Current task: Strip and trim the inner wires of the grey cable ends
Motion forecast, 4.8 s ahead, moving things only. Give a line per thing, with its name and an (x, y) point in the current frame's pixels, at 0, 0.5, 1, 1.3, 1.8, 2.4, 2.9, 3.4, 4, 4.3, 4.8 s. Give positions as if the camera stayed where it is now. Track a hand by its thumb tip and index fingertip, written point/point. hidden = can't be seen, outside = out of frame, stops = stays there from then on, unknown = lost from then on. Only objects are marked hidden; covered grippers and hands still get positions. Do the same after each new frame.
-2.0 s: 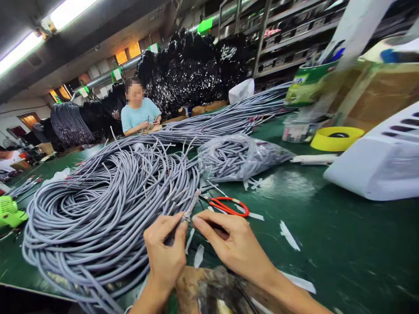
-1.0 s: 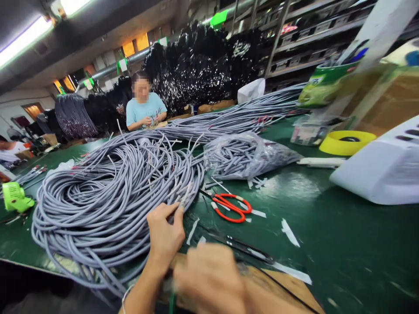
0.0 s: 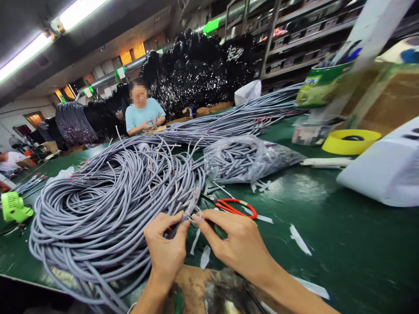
grey cable with stripped end: (185, 217) (188, 219) (182, 215) (187, 216) (193, 222) (186, 213) (181, 209) (181, 212) (187, 216) (180, 213) (183, 214)
thin dark metal pick: hidden (214, 230) (216, 227) (221, 230) (219, 240) (217, 227) hidden hidden (220, 227) (217, 226) (213, 225)
left hand: (185, 220)/(188, 216) (186, 220)/(193, 217) (179, 218)/(184, 210) (183, 219)/(188, 212) (187, 223)/(196, 215) (185, 215)/(190, 213) (181, 213)/(187, 213) (181, 213)/(191, 225) (188, 214)/(194, 229) (181, 206)/(182, 218) (190, 213)/(184, 230)
right hand: (199, 215)/(199, 230) (198, 216)/(197, 230) (197, 215)/(197, 230) (200, 216)/(198, 230) (199, 228)/(195, 241) (198, 213)/(197, 229) (191, 245)/(185, 252) (200, 211)/(195, 218) (198, 216)/(193, 229) (196, 221)/(191, 230) (191, 212)/(190, 227)

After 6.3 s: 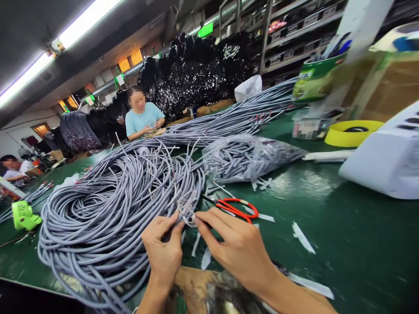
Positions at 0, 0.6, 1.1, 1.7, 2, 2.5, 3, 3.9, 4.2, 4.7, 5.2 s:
grey cable with stripped end: (181, 219) (187, 220) (194, 221) (196, 229) (188, 230) (184, 231) (184, 220) (183, 221) (178, 218) stops
thin dark metal pick: hidden hidden (223, 221) hidden hidden hidden (221, 211) (210, 238) (222, 192) (215, 250) hidden
left hand: (180, 222)/(183, 214) (182, 224)/(190, 218) (189, 229)/(193, 219) (194, 232)/(201, 242) (193, 231)/(179, 229) (189, 235)/(177, 231) (186, 221)/(190, 219) (186, 218)/(188, 223) (178, 217)/(183, 215) (179, 223)/(184, 216) (179, 225)/(179, 218)
right hand: (199, 216)/(192, 218) (196, 216)/(193, 225) (201, 207)/(198, 215) (286, 173)/(281, 190) (193, 231)/(184, 200) (190, 228)/(186, 206) (195, 213)/(198, 195) (187, 231)/(187, 240) (201, 203)/(202, 207) (197, 230)/(188, 219) (205, 225)/(197, 227)

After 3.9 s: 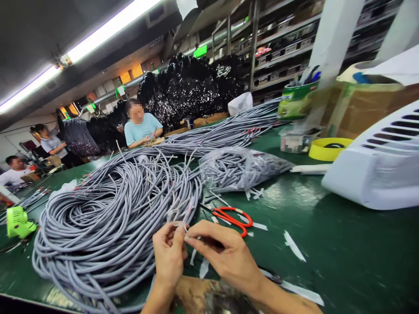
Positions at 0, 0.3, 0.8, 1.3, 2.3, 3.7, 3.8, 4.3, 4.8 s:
grey cable with stripped end: (182, 227) (178, 225) (178, 228) (176, 227) (189, 229) (178, 227) (180, 228) (190, 232) (181, 227)
thin dark metal pick: (208, 243) (218, 200) (213, 254) hidden hidden hidden (211, 234) (211, 226) (217, 228)
left hand: (186, 224)/(187, 230) (178, 223)/(182, 222) (179, 229)/(183, 222) (178, 231)/(179, 224) (189, 236)/(187, 229) (181, 229)/(180, 227) (180, 230)/(181, 227) (189, 233)/(185, 236) (184, 227)/(174, 236)
right hand: (186, 237)/(186, 245) (199, 210)/(200, 214) (196, 235)/(187, 225) (204, 230)/(196, 233) (195, 228)/(192, 241) (198, 219)/(199, 233) (193, 223)/(195, 225) (194, 221)/(192, 226) (203, 219)/(202, 221)

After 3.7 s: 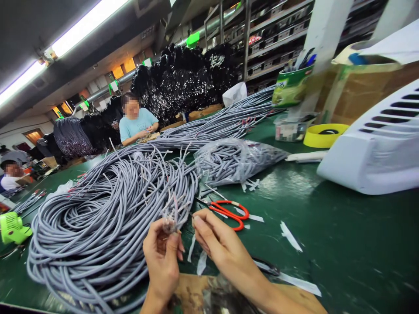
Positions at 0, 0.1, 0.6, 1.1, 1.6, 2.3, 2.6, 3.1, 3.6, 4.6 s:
grey cable with stripped end: (172, 227) (174, 228) (185, 231) (175, 227) (173, 227) (185, 226) (190, 229) (181, 233) (168, 232) (156, 231)
thin dark metal pick: hidden (206, 232) (206, 224) (212, 226) (212, 229) (212, 234) (211, 232) (207, 230) (207, 227) (210, 238)
left hand: (175, 229)/(174, 226) (174, 230)/(176, 226) (184, 233)/(180, 235) (178, 227)/(168, 236) (178, 227)/(170, 229) (188, 233)/(190, 230) (190, 236)/(193, 244) (187, 237)/(169, 251) (160, 224)/(150, 251) (152, 213)/(161, 222)
right hand: (193, 218)/(194, 232) (187, 222)/(190, 223) (188, 220)/(187, 225) (197, 217)/(197, 219) (191, 224)/(186, 233) (193, 218)/(192, 233) (195, 211)/(199, 227) (178, 227)/(188, 231) (184, 224)/(194, 241) (185, 229)/(192, 246)

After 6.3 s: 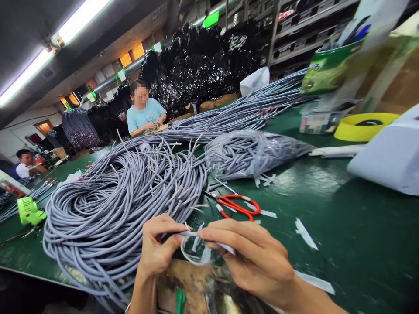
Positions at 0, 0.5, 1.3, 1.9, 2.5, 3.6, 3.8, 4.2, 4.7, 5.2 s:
grey cable with stripped end: (186, 234) (196, 223) (209, 238) (206, 207) (201, 208) (198, 213) (203, 208) (181, 201) (184, 198) (232, 242)
thin dark metal pick: hidden hidden (236, 205) (236, 198) (233, 208) (236, 213) (236, 214) (231, 213) (238, 203) (378, 112)
left hand: (189, 232)/(193, 231) (199, 226)/(195, 208) (203, 252)/(217, 249) (208, 207)/(215, 213) (198, 208)/(211, 213) (200, 209)/(208, 217) (201, 207)/(210, 215) (181, 203)/(187, 201) (182, 201)/(187, 199) (226, 240)/(234, 256)
right hand: (215, 234)/(195, 239) (208, 203)/(203, 206) (212, 195)/(206, 202) (212, 199)/(211, 206) (207, 203)/(222, 219) (205, 211)/(217, 222) (210, 202)/(209, 212) (206, 209)/(214, 223) (210, 202)/(213, 209) (298, 137)/(291, 153)

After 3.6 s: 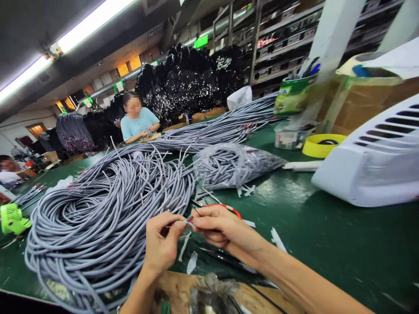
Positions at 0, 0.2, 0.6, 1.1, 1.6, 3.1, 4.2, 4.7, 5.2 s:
grey cable with stripped end: (183, 222) (188, 218) (169, 210) (171, 207) (215, 251) (167, 209) (179, 225) (182, 226) (193, 223)
thin dark metal pick: (215, 223) (216, 224) (212, 222) (217, 214) (318, 142) hidden hidden hidden hidden
black thread snips: (232, 261) (232, 261) (232, 261) (232, 261) (232, 261) hidden (211, 230) stops
left hand: (185, 218)/(193, 226) (187, 216)/(195, 224) (169, 212)/(175, 210) (170, 210)/(175, 208) (209, 249)/(217, 265) (171, 212)/(169, 203) (180, 227)/(189, 242) (181, 227)/(192, 242) (196, 226)/(203, 234)
right hand: (189, 220)/(199, 231) (193, 212)/(192, 221) (190, 219)/(197, 233) (194, 212)/(196, 219) (263, 157)/(260, 170) (223, 246)/(216, 257) (185, 217)/(192, 241) (188, 215)/(203, 239) (201, 216)/(196, 227)

